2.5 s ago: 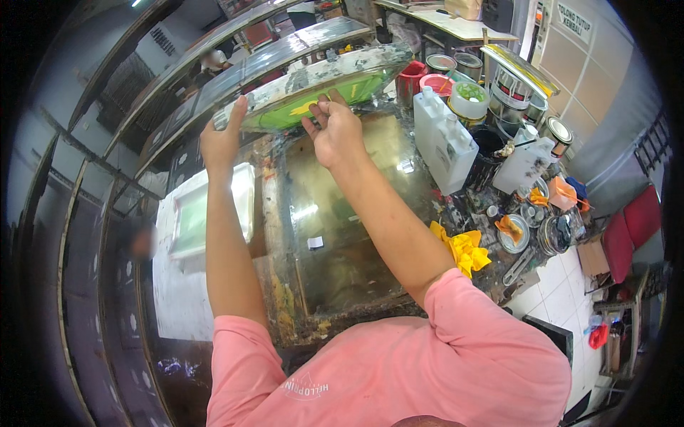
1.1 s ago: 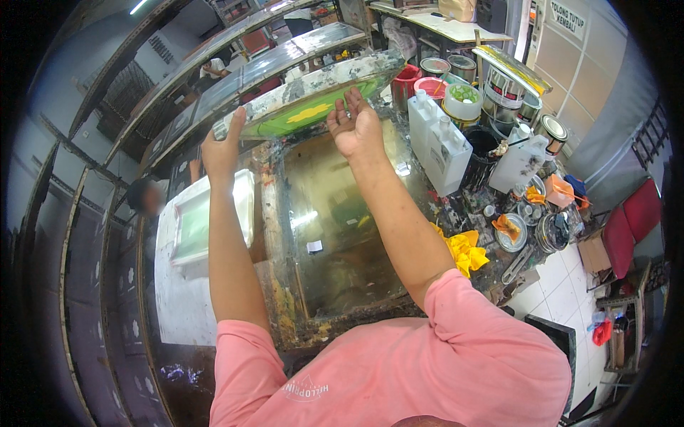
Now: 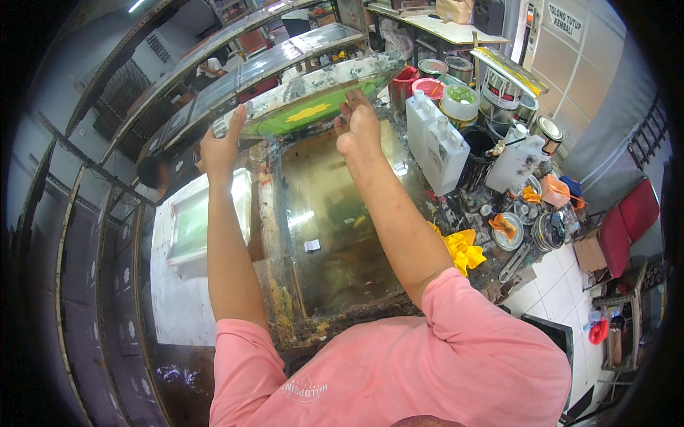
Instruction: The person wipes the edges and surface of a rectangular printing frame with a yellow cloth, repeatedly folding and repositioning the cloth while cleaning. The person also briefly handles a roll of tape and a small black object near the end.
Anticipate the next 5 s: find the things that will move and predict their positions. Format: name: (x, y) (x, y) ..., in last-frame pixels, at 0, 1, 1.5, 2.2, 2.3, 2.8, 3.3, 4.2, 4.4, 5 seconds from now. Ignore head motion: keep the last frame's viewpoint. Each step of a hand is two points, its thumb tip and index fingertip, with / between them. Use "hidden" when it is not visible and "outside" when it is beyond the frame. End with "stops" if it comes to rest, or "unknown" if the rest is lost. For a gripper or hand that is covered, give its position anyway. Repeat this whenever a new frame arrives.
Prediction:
screen printing frame with flower stencil: (306, 104) (305, 106) (305, 107) (302, 106) (305, 105) (301, 101) (303, 110) (310, 114) (310, 113) (306, 117)
small piece of clear tape: hidden (365, 100) (349, 110) (278, 165) (277, 173) (421, 239) (532, 277) (529, 273) (536, 273) (527, 275)
left hand: (243, 111)/(228, 121) (243, 111)/(230, 122) (243, 110)/(233, 119) (242, 111)/(228, 122) (246, 109)/(230, 121) (237, 115)/(217, 125) (228, 130)/(226, 126) (236, 140)/(231, 138) stops
right hand: (350, 93)/(355, 88) (355, 91)/(353, 95) (342, 108)/(347, 105) (286, 177)/(290, 168) (287, 179)/(290, 172) (433, 242)/(433, 239) (542, 274)/(537, 279) (539, 272)/(540, 269) (542, 278)/(543, 273) (534, 272)/(536, 269)

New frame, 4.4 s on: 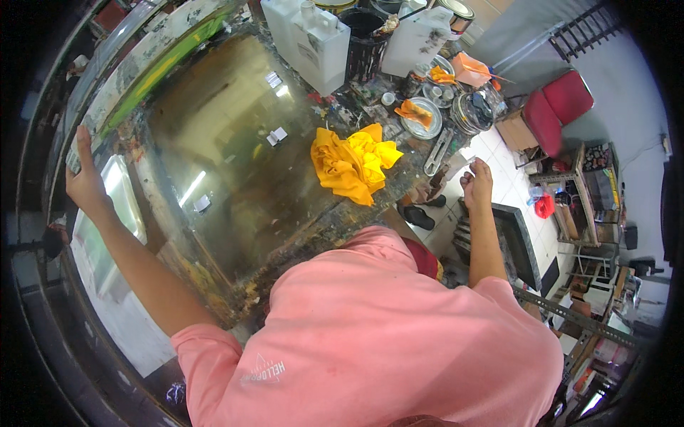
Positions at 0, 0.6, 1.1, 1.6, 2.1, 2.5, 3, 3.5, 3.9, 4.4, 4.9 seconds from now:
bunch of crumpled yellow cloths: (354, 162) (354, 162) (354, 162) (354, 162) (354, 162) (354, 162) (354, 162) (354, 162) (339, 154) (206, 106) (184, 59)
left hand: (82, 136)/(82, 134) (85, 136)/(83, 136) (86, 138)/(82, 143) (85, 140)/(84, 140) (85, 142)/(85, 139) (88, 141)/(85, 140) (87, 141)/(87, 139) (92, 140)/(90, 142) (92, 131)/(88, 141) (84, 127)/(74, 159) (84, 116)/(72, 147)
right hand: (474, 162)/(474, 158) (464, 157)/(465, 154) (460, 155)/(460, 148) (461, 152)/(462, 146) (445, 158)/(466, 145) (468, 158)/(473, 143) (468, 158)/(468, 142) (421, 153)/(422, 136) (334, 182)/(329, 152) (211, 72)/(201, 84) (196, 24)/(187, 27)

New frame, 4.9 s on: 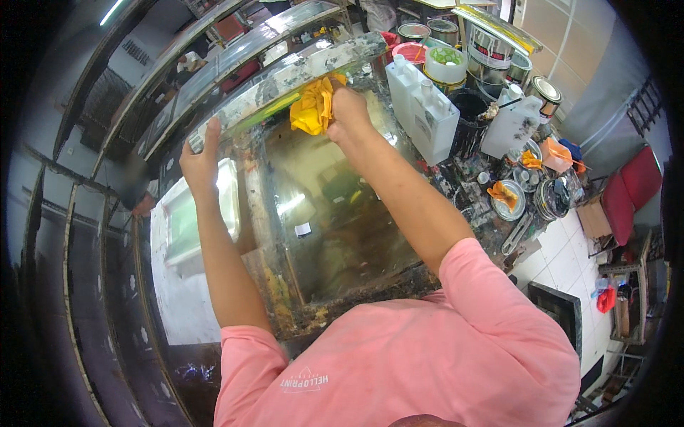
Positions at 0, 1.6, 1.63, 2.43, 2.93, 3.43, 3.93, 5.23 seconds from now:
screen printing frame with flower stencil: (283, 88) (328, 160) (328, 161) (321, 163) (320, 163) (322, 161) (317, 145) (319, 152)
bunch of crumpled yellow cloths: (314, 106) (422, 239) stops
small stained orange rag: (503, 195) (495, 193) (492, 190) (344, 183) (346, 192) (371, 173) (390, 204) hidden
left hand: (216, 121)/(192, 140) (295, 229)/(263, 227) (297, 230)/(265, 228) (313, 237)/(275, 229) (312, 237)/(273, 230) (310, 236)/(272, 229) (279, 212)/(250, 210) (288, 227)/(258, 222)
right hand: (327, 78)/(318, 78) (501, 201)/(500, 193) (496, 198)/(495, 190) (356, 175)/(354, 177) (361, 180)/(361, 183) (386, 164)/(380, 162) (400, 208)/(394, 205) (384, 175)/(374, 177)

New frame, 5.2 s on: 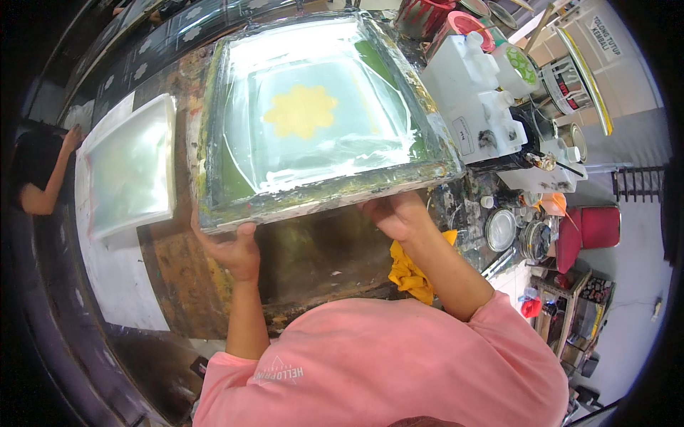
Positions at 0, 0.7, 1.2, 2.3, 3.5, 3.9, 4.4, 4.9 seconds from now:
screen printing frame with flower stencil: (312, 111) (318, 112) (317, 122) (319, 125) (309, 123) (314, 120) (314, 113) (313, 113)
small stained orange rag: hidden (452, 231) hidden hidden (504, 230) stops
folded yellow wiping cloth: hidden hidden hidden (446, 243) (332, 250) (346, 226) hidden hidden
left hand: (251, 224)/(204, 198) (233, 203)/(197, 190) (256, 207)/(216, 193) (261, 208)/(219, 192) (273, 212)/(228, 190) (270, 209)/(222, 191) (257, 216)/(210, 196) (248, 223)/(209, 196)
right hand: (390, 166)/(374, 161) (456, 241)/(449, 231) (492, 240)/(497, 225) (475, 245)/(476, 239) (335, 267)/(335, 244) (354, 232)/(347, 221) (390, 165)/(383, 154) (381, 177)/(374, 165)

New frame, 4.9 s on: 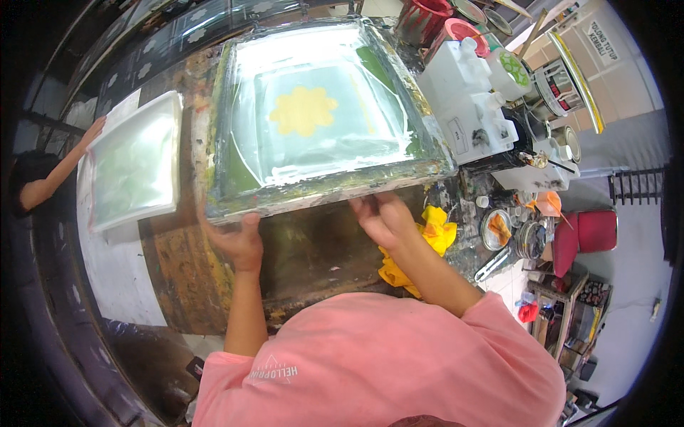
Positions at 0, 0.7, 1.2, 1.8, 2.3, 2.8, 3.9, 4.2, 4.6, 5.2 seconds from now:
screen printing frame with flower stencil: (314, 111) (315, 114) (310, 122) stops
folded yellow wiping cloth: hidden hidden (429, 178) (374, 172) (360, 170) (355, 165) (367, 170) (375, 166) (356, 170) (376, 160)
left hand: (249, 214)/(211, 190) (259, 217)/(210, 195) (272, 219)/(227, 198) stops
right hand: (378, 175)/(371, 164) (359, 184)/(348, 178) (436, 178)/(423, 169) (376, 163)/(372, 158) (371, 159)/(365, 158) (366, 160)/(363, 159) (368, 159)/(366, 158) (372, 160)/(370, 158) (367, 162)/(364, 160) (372, 159)/(371, 157)

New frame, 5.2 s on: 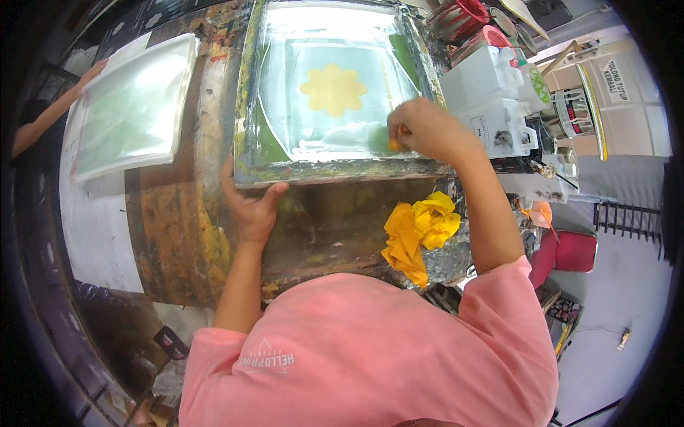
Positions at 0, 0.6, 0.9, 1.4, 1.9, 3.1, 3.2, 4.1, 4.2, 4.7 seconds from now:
folded yellow wiping cloth: (395, 141) (381, 148) (396, 147) (391, 142) (445, 206) hidden hidden (400, 214) (400, 213) (458, 236)
left hand: (285, 185)/(233, 154) (283, 183)/(233, 152) (284, 182)/(233, 153) (282, 181)/(231, 153) (274, 174)/(227, 151) (265, 177)/(216, 149) (265, 176)/(216, 149) (274, 172)/(231, 149) stops
right hand: (391, 139)/(390, 137) (390, 138)/(389, 136) (394, 138)/(393, 137) (393, 138)/(390, 138) (442, 205)/(436, 181) (410, 157)/(404, 147) (404, 159)/(399, 148) (407, 225)/(414, 203) (411, 220)/(415, 205) (478, 220)/(480, 218)

